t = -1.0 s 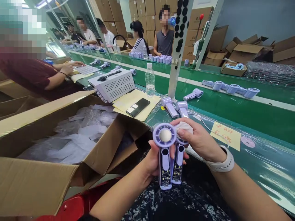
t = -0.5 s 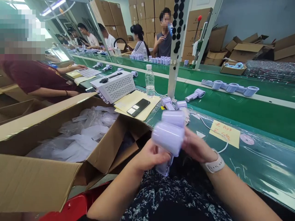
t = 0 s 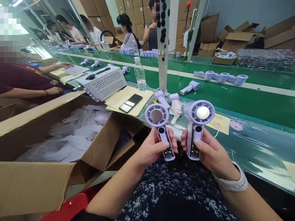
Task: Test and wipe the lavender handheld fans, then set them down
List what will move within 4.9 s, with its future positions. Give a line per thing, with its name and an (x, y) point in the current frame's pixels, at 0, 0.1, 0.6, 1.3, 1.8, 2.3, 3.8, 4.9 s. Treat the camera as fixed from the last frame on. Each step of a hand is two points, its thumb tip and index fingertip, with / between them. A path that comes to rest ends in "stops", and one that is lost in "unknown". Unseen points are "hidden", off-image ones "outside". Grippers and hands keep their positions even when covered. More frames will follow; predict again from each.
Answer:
lavender handheld fan: (162, 130) (163, 130) (164, 132) (165, 133) (165, 133) (167, 136) (179, 140) (176, 140)
lavender handheld fan: (197, 128) (196, 131) (191, 132) (192, 135) (190, 135) (192, 136) (202, 143) (199, 143)
left hand: (170, 143)/(168, 125) (171, 143)/(170, 128) (173, 144)/(171, 133) (172, 139)/(168, 134) (171, 137)/(168, 135) (166, 130)/(164, 132) (176, 146)/(176, 132) (173, 136)/(173, 132)
right hand: (194, 140)/(188, 133) (192, 141)/(187, 136) (189, 141)/(183, 139) (190, 141)/(185, 140) (188, 138)/(183, 138) (197, 131)/(183, 139) (205, 131)/(196, 124) (199, 133)/(191, 131)

